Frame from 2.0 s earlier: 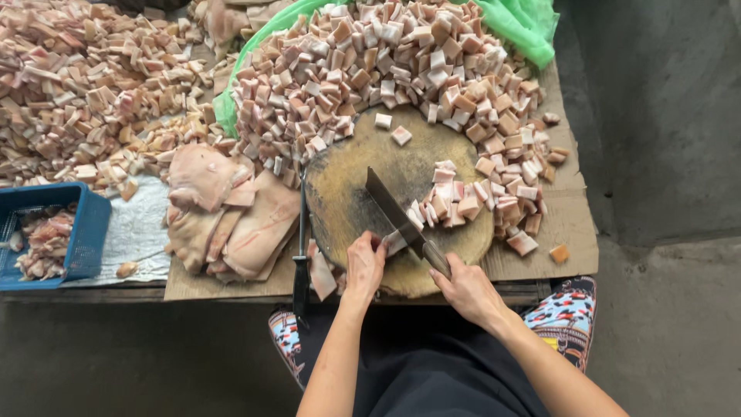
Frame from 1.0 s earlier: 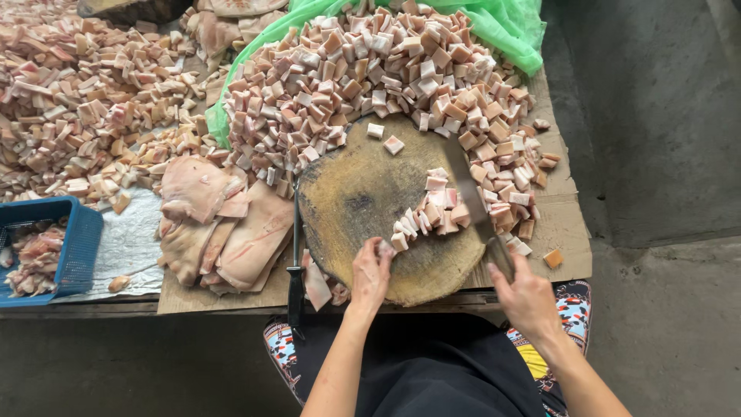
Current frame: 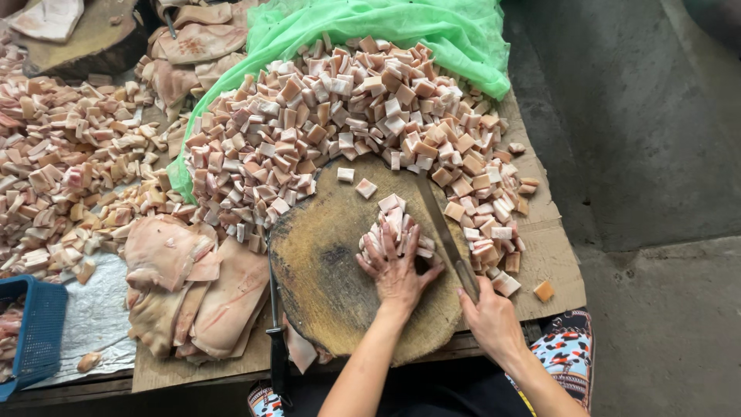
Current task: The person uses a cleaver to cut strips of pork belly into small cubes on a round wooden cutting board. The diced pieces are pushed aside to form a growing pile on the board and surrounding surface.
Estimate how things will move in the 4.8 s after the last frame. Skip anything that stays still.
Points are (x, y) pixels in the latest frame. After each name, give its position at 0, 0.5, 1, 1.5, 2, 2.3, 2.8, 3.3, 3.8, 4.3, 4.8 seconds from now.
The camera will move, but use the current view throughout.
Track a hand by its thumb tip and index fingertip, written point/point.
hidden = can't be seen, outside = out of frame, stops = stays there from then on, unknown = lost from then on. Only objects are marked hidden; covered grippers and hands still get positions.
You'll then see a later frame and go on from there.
steel cleaver: (443, 232) (448, 244) (458, 244) (454, 238) (456, 238) (451, 234) (452, 236) (450, 239) (456, 240) (433, 241) (439, 240)
bunch of diced pork cubes: (394, 229) (305, 135) hidden hidden hidden hidden hidden hidden hidden hidden hidden
slab of pork belly: (161, 250) (161, 250) (161, 250) (161, 250) (161, 250) (161, 250) (161, 250) (167, 242) (125, 242) (345, 272) (367, 274)
left hand: (442, 275)/(416, 229) (321, 126)/(323, 108) (295, 109)/(278, 91) (342, 200)/(357, 181) (315, 160)/(314, 151) (301, 220)/(296, 202) (204, 182)/(166, 157) (211, 255)/(184, 239) (139, 253)/(133, 251) (329, 276)/(335, 264) (325, 272)/(312, 260)
right hand: (460, 290)/(472, 284) (466, 300)/(478, 288) (475, 306)/(487, 295) (469, 297)/(485, 286) (473, 300)/(489, 290) (467, 293)/(483, 286) (468, 296)/(484, 287) (470, 296)/(490, 286) (469, 301)/(487, 289) (455, 300)/(472, 290) (455, 293)/(470, 287)

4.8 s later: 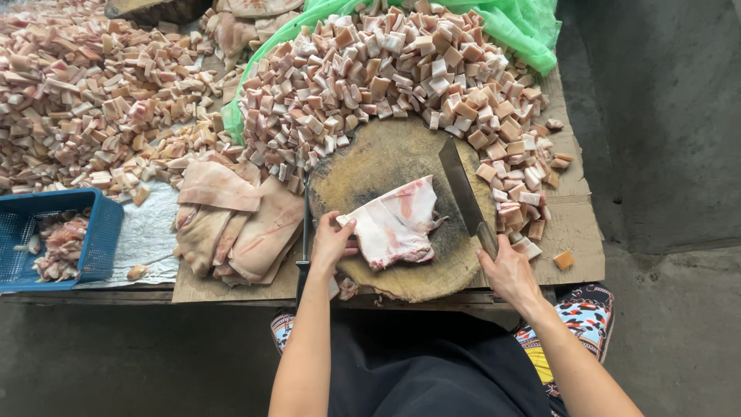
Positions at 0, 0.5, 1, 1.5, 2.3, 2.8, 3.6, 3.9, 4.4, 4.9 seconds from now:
steel cleaver: (465, 197) (403, 219) (379, 228) (358, 183) (395, 239) (422, 115) (377, 178) (405, 180) (405, 228) (413, 224)
slab of pork belly: (395, 224) (404, 219) (406, 229) (414, 218) (406, 218) (406, 218) (426, 209) stops
pork belly strip: hidden hidden hidden hidden hidden hidden hidden (388, 227) (391, 240) (319, 229)
left hand: (354, 222)/(342, 213) (361, 224)/(352, 214) (357, 225)/(348, 219) (376, 228)/(366, 221) (354, 237)/(351, 229) (336, 218)/(326, 205) (397, 231)/(386, 218) (376, 218)/(370, 206) (378, 240)/(376, 229) (315, 206)/(314, 197)
right hand: (476, 246)/(491, 245) (427, 268)/(438, 255) (404, 270)/(419, 262) (376, 222)/(392, 218) (426, 289)/(437, 279) (445, 236)/(455, 232) (398, 222)/(413, 217) (433, 237)/(443, 229) (435, 282)/(452, 275) (440, 276)/(449, 268)

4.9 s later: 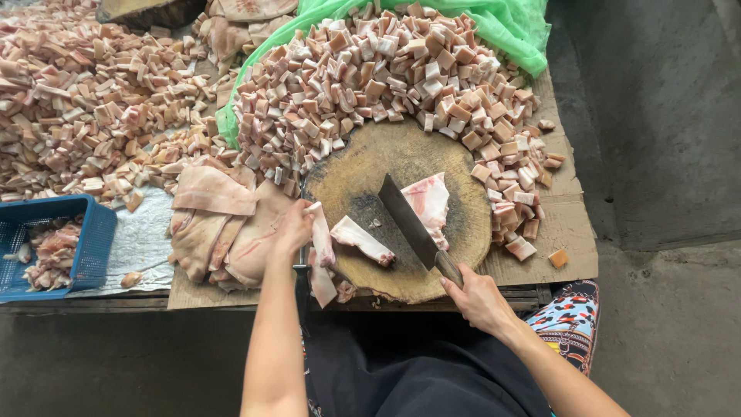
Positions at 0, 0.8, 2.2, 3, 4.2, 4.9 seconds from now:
steel cleaver: (415, 227) (417, 205) (442, 232) (451, 145) (450, 163) (445, 220)
slab of pork belly: (427, 210) (430, 221) (451, 204) stops
pork belly strip: (321, 233) (327, 216) stops
pork belly strip: hidden hidden hidden hidden (429, 235) (396, 240)
left hand: (316, 209)/(314, 201) (407, 220)/(396, 211) (334, 208)/(329, 188) (403, 209)/(394, 187) (418, 211)/(412, 207) (393, 240)/(392, 225)
right hand: (443, 279)/(451, 271) (438, 255)/(452, 249) (472, 289)/(480, 283) (483, 240)/(492, 237) (474, 227)/(482, 231) (467, 275)/(482, 269)

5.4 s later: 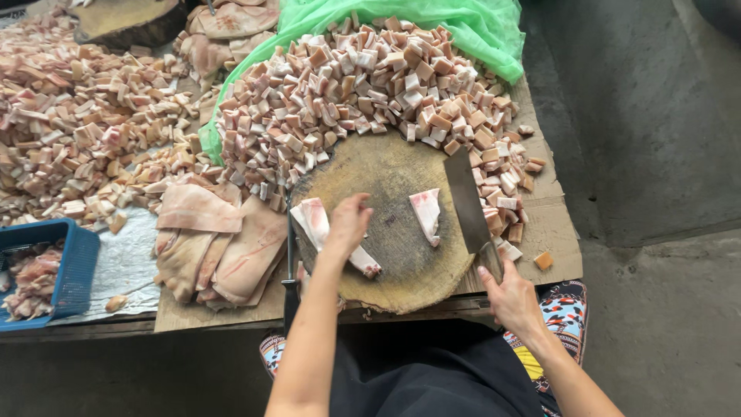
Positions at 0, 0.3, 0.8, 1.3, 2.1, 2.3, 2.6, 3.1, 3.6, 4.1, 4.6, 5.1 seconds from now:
steel cleaver: (470, 211) (451, 228) (443, 218) (426, 226) (430, 229) (433, 209) (427, 191) (430, 223) (412, 169) (411, 229) (476, 216) (466, 221)
slab of pork belly: (426, 214) (427, 213) (417, 242) (408, 243) (409, 240) (411, 239) (414, 241) (407, 257) (407, 244) (404, 247) hidden hidden
left hand: (369, 212)/(365, 198) (417, 209)/(407, 200) (402, 250)/(392, 238) (396, 244)/(386, 233) (400, 239)/(393, 231) (400, 239)/(399, 234) (398, 240)/(393, 229) (397, 257)/(393, 240) (404, 259)/(394, 237) (412, 255)/(402, 246) (393, 189)/(385, 174) (433, 225)/(408, 200)
right hand: (480, 271)/(494, 259) (467, 278)/(481, 273) (464, 271)/(473, 267) (451, 277)/(463, 274) (457, 281)/(467, 279) (457, 269)/(465, 268) (449, 268)/(459, 262) (450, 272)/(457, 276) (446, 262)/(458, 260) (444, 281)/(456, 282) (485, 272)/(496, 271) (481, 277)/(494, 272)

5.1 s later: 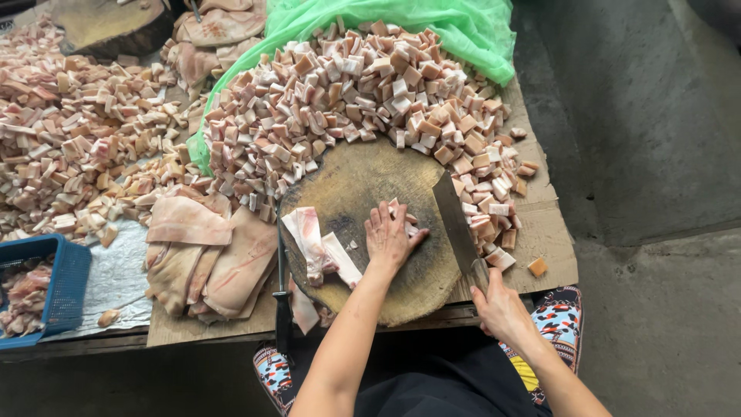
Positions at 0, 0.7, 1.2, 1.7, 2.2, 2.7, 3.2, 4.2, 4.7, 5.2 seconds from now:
steel cleaver: (459, 229) (458, 229) (452, 231) (449, 229) (452, 227) (456, 228) (455, 229) (456, 184) (434, 215) (426, 234)
pork belly strip: (307, 241) (307, 241) (307, 241) (311, 245) (317, 243) (365, 249) (338, 245) (413, 253) (405, 259) (404, 257)
small handful of pork cubes: (401, 220) (349, 282) (196, 151) hidden hidden hidden hidden hidden hidden hidden
left hand: (426, 233)/(401, 208) (352, 270)/(352, 264) (237, 155)/(157, 135) (304, 224)/(301, 213) (323, 228)/(306, 215) (348, 242)/(345, 229) (316, 250)/(301, 246) (389, 262)/(382, 256) (389, 266)/(385, 260) (392, 267)/(386, 264)
right hand: (474, 287)/(488, 281) (474, 284)/(489, 273) (467, 287)/(482, 278) (468, 285)/(484, 276) (470, 280)/(486, 265) (469, 282)/(486, 264) (471, 281)/(489, 263) (481, 270)/(492, 252) (460, 270)/(472, 262) (452, 292)/(462, 282)

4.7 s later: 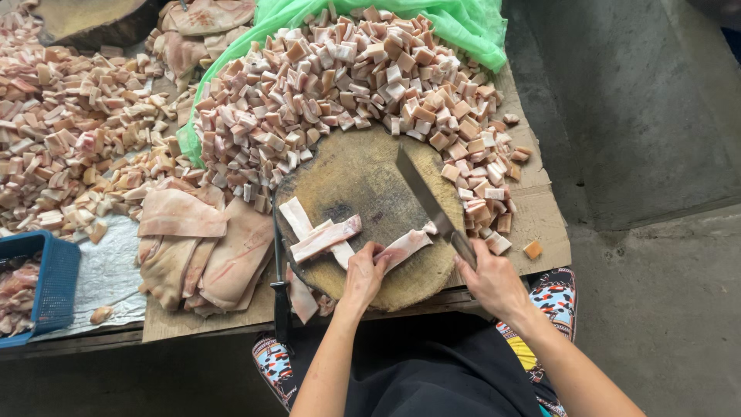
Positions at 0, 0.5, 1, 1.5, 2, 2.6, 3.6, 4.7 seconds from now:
steel cleaver: (431, 203) (423, 221) (414, 229) (415, 211) (421, 172) (417, 198) (443, 218) (413, 230)
pork belly strip: (325, 239) (325, 239) (325, 239) (325, 239) (325, 239) (329, 234) (399, 245) (401, 247)
left hand: (387, 254)/(382, 249) (389, 255)/(383, 253) (395, 249)/(387, 246) (400, 244)/(395, 242) (395, 242)/(394, 235) (329, 234)/(321, 223) (383, 251)/(381, 247) (382, 256)/(378, 251)
right hand: (458, 256)/(469, 248) (450, 279)/(460, 269) (436, 277)/(450, 265) (434, 274)/(449, 264) (451, 266)/(460, 254) (444, 269)/(453, 262) (462, 270)/(474, 272) (437, 272)/(453, 264)

